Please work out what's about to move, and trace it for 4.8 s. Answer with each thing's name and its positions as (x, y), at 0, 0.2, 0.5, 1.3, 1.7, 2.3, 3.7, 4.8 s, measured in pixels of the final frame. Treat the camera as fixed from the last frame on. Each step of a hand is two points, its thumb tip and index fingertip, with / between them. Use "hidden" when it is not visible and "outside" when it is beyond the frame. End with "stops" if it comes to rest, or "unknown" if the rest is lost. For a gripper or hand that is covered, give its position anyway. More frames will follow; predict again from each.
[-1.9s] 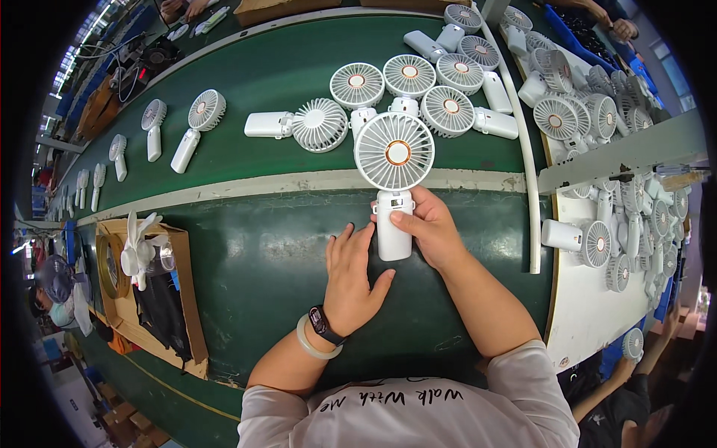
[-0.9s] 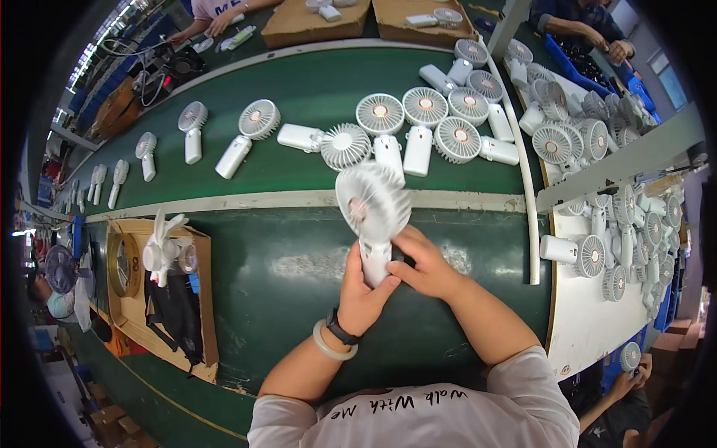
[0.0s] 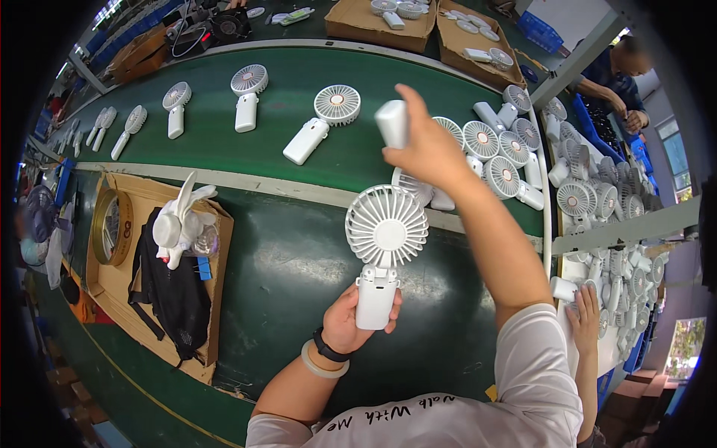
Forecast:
white handheld fan: (383, 249) (380, 250) (378, 246) (376, 245) (371, 247) (362, 261) (355, 260) (351, 260)
white handheld fan: (403, 155) (451, 163) (499, 29) hidden hidden hidden hidden hidden
white handheld fan: (447, 134) (447, 134) (447, 134) (429, 160) (433, 218) (439, 220) (389, 248) (386, 247)
white handheld fan: (325, 120) (325, 120) (325, 120) (325, 120) (325, 120) (325, 120) (325, 120) (448, 218)
left hand: (357, 288)/(388, 283) (348, 280)/(388, 282) (358, 284)/(389, 272) (363, 287)/(387, 264) (369, 292)/(377, 256) (401, 323)/(389, 292) (383, 317)/(367, 257) (381, 317)/(363, 257)
right hand: (391, 154)/(402, 97) (437, 139)/(441, 90) (509, 34)/(535, 38) (432, 196)/(450, 165) (452, 251)/(426, 233) (432, 254)/(423, 233) (449, 175)/(465, 158) (439, 248)/(432, 226)

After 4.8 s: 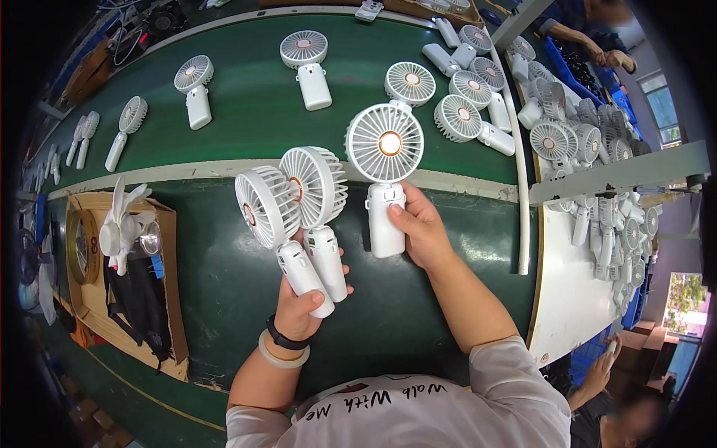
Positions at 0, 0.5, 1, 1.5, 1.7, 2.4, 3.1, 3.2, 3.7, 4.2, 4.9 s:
white handheld fan: (281, 235) (279, 235) (277, 243) (274, 254) (265, 267) (335, 213) (551, 278) (555, 292) (568, 290) stops
white handheld fan: (317, 215) (316, 216) (311, 217) (314, 228) (304, 235) (370, 206) (530, 254) (561, 253) (584, 277) stops
white handheld fan: (385, 171) (385, 176) (384, 179) (354, 198) (339, 203) (406, 207) (511, 239) (567, 235) (594, 271) stops
white handheld fan: (470, 124) (470, 124) (470, 124) (470, 124) (470, 124) (470, 124) (470, 124) (470, 124) (470, 124) (470, 145) (464, 157)
left hand: (323, 295)/(305, 228) (324, 295)/(302, 228) (337, 299)/(322, 240) (334, 314)/(335, 239) (341, 309)/(329, 251) (365, 289)/(333, 237) (352, 278)/(351, 251) (351, 275)/(349, 247) (349, 278)/(351, 258) (350, 283)/(351, 261) (389, 337)/(400, 297)
right hand: (387, 208)/(378, 183) (386, 209)/(383, 179) (385, 212)/(382, 182) (359, 262)/(361, 211) (346, 299)/(347, 218) (437, 225)/(357, 217) (523, 307)/(506, 259) (529, 312)/(546, 275) (515, 270)/(544, 243) (485, 156)/(477, 138) (465, 177)/(452, 165)

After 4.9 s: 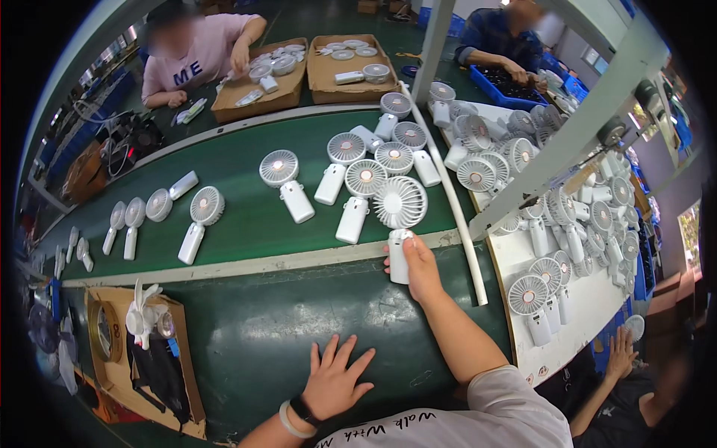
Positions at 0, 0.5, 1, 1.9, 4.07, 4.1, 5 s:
white handheld fan: (400, 223) (407, 225) (405, 222) (363, 243) (354, 264) (354, 264) (347, 271)
white handheld fan: (285, 181) (302, 175) (310, 249) (308, 279) (293, 302) stops
left hand: (369, 385)/(369, 351) (329, 223)/(312, 195) (299, 288)/(316, 273) (306, 322)/(311, 292) (335, 337)/(324, 310) (335, 337)/(324, 309) (331, 341)/(322, 299)
right hand: (405, 239)/(395, 232) (393, 254)/(404, 231) (399, 256)/(399, 231) (375, 289)/(367, 256) (359, 290)/(354, 269) (359, 290)/(354, 270) (349, 304)/(345, 280)

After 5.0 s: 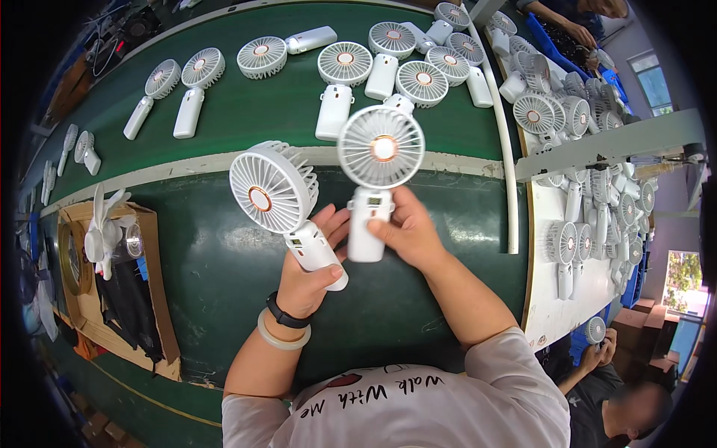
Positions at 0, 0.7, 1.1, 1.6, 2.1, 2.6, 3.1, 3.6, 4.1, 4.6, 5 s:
white handheld fan: (378, 177) (323, 201) (331, 195) (317, 193) (318, 192) (320, 190) (320, 189) (324, 192) (310, 205) (311, 211) (357, 206)
white handheld fan: (287, 211) (283, 213) (290, 213) (280, 210) (281, 209) (282, 211) (281, 212) (283, 213) (272, 220) (268, 230) (378, 258)
white handheld fan: (414, 93) (411, 98) (427, 108) (391, 159) (403, 159) (390, 169) (392, 172) (394, 175) (354, 185) (354, 191) (342, 152)
left hand: (343, 269)/(332, 210) (306, 277)/(329, 214) (338, 281)/(328, 204) (328, 268)/(329, 214) (325, 270)/(324, 213) (330, 272)/(317, 208) (338, 270)/(319, 208) (339, 273)/(329, 216) (304, 279)/(336, 219) (313, 295)/(342, 224) (378, 290)/(369, 231)
right hand: (369, 221)/(365, 190) (368, 148)/(376, 124) (433, 144)/(447, 124) (412, 207)/(376, 178) (421, 191)/(387, 174) (385, 203)/(379, 181) (382, 206)/(380, 179) (383, 210)/(379, 180) (370, 249)/(352, 189) (377, 251)/(354, 195) (362, 311)/(345, 228)

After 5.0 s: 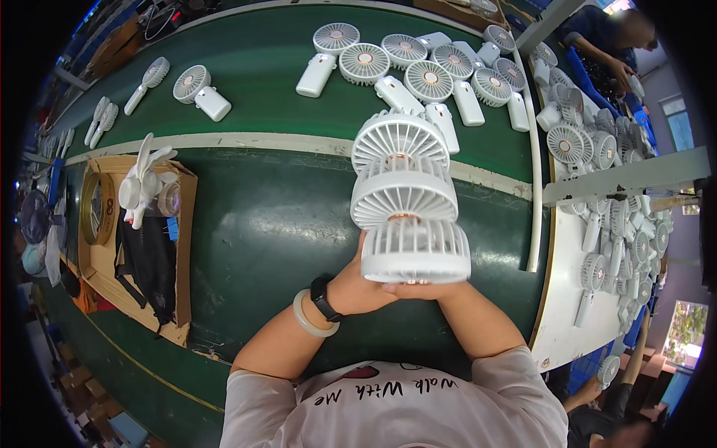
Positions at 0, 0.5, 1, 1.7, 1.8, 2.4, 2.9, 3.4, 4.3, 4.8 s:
white handheld fan: (404, 199) (483, 165) (524, 161) (518, 169) (511, 171) (564, 285) (583, 263) (588, 267) stops
white handheld fan: (414, 251) (453, 152) (498, 141) (489, 147) (483, 151) (548, 306) (569, 273) stops
white handheld fan: (400, 148) (511, 182) (543, 183) (540, 190) (535, 195) (582, 277) (598, 261) stops
white handheld fan: (376, 75) (376, 75) (416, 81) (386, 88) (373, 114) (298, 222) (419, 173) (379, 154) (371, 157) (380, 174)
white handheld fan: (328, 54) (328, 54) (328, 54) (354, 63) (334, 85) (220, 206) stops
left hand: (403, 287)/(405, 228) (411, 284)/(418, 233) (413, 149)/(415, 130) (358, 123)/(335, 102) (342, 157)/(321, 134) (286, 268)/(260, 245) (400, 235)/(399, 203) (368, 205)/(386, 195) (380, 215)/(377, 188) (348, 199)/(382, 200)
right hand: (388, 301)/(389, 219) (526, 206)/(469, 168) (549, 207)/(516, 162) (544, 214)/(504, 167) (540, 222)/(490, 168) (536, 328)/(569, 307) (571, 295)/(591, 282) (376, 248)/(391, 207) (408, 215)/(402, 209) (401, 214)/(398, 209)

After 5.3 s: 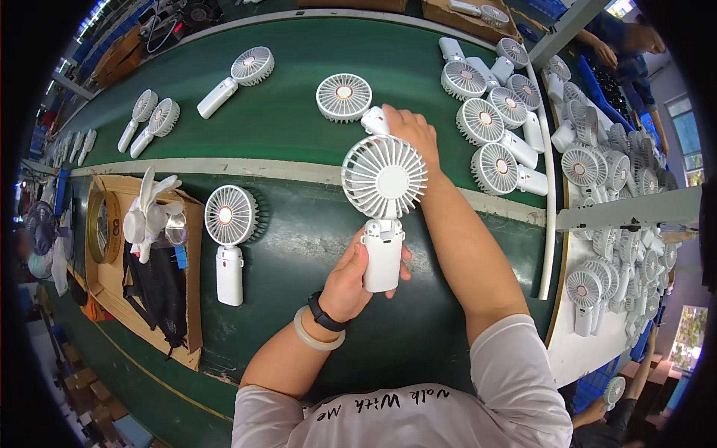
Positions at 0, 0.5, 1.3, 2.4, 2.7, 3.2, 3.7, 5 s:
white handheld fan: (383, 205) (373, 213) (383, 213) (355, 208) (344, 220) (340, 221) (340, 222) (347, 216)
white handheld fan: (357, 108) (436, 214) (455, 282) (501, 203) (495, 205) (507, 203) (464, 214) (407, 247)
white handheld fan: (506, 172) (506, 172) (506, 172) (506, 172) (506, 172) (506, 172) (506, 172) (461, 180)
left hand: (357, 240)/(390, 224) (396, 256)/(379, 218) (391, 251)/(388, 217) (397, 272)/(386, 238) (394, 276)/(387, 248) (391, 278)/(383, 222) (388, 280)/(380, 216) (390, 276)/(381, 214)
right hand: (376, 141)/(388, 109) (448, 216)/(434, 195) (486, 285)/(482, 262) (474, 201)/(438, 184) (428, 223)/(426, 194) (429, 222)/(424, 197) (403, 247)/(409, 206) (486, 212)/(454, 202)

